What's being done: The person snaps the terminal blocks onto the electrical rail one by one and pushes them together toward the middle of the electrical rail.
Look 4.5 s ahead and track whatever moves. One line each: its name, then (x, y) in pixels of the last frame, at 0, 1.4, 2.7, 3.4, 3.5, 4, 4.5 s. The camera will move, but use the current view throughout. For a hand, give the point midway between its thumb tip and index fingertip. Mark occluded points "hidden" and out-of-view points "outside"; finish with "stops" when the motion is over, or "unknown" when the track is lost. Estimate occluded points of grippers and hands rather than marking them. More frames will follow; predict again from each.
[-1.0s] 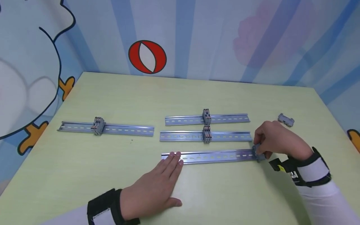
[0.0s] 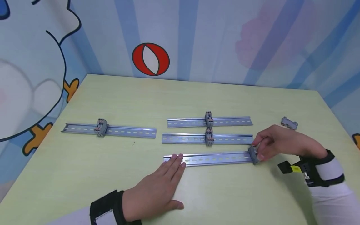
gray terminal block: (254, 155) (210, 158) stops
gray terminal block: (289, 122) (289, 122) hidden (290, 124) (291, 122) (302, 125) (299, 145)
right hand: (250, 149) (208, 152) (272, 114) (281, 124) (282, 123) (294, 123) (287, 142)

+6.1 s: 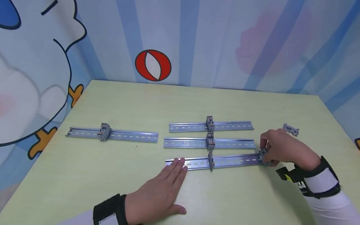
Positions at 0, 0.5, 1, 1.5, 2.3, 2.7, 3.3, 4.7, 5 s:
gray terminal block: (264, 156) (264, 157) (264, 156) (264, 157) (238, 159) (229, 159) (216, 160) stops
right hand: (256, 153) (255, 153) (258, 148) (258, 150) (234, 152) (225, 155) (214, 155) (218, 150) (234, 138)

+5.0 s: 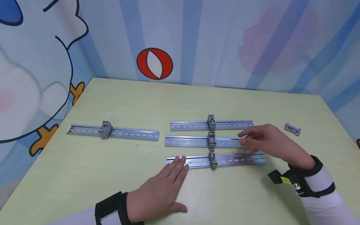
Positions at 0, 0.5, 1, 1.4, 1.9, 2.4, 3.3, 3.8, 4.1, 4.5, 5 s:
gray terminal block: (292, 129) (292, 129) (292, 128) (288, 132) (297, 131) (292, 135) (275, 151) (267, 157) (266, 156) stops
right hand: (235, 137) (269, 120) (281, 127) (278, 132) (290, 125) (285, 128) (265, 146) (257, 151) (257, 150) (256, 150) (256, 146)

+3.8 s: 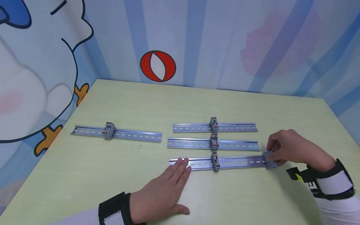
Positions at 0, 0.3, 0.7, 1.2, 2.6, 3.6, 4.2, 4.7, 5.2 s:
gray terminal block: (270, 160) (269, 159) (268, 159) (266, 158) (266, 158) (247, 159) (230, 160) (223, 161) (219, 161)
right hand: (260, 154) (260, 153) (259, 152) (258, 149) (262, 153) (244, 155) (230, 156) (221, 157) (216, 158)

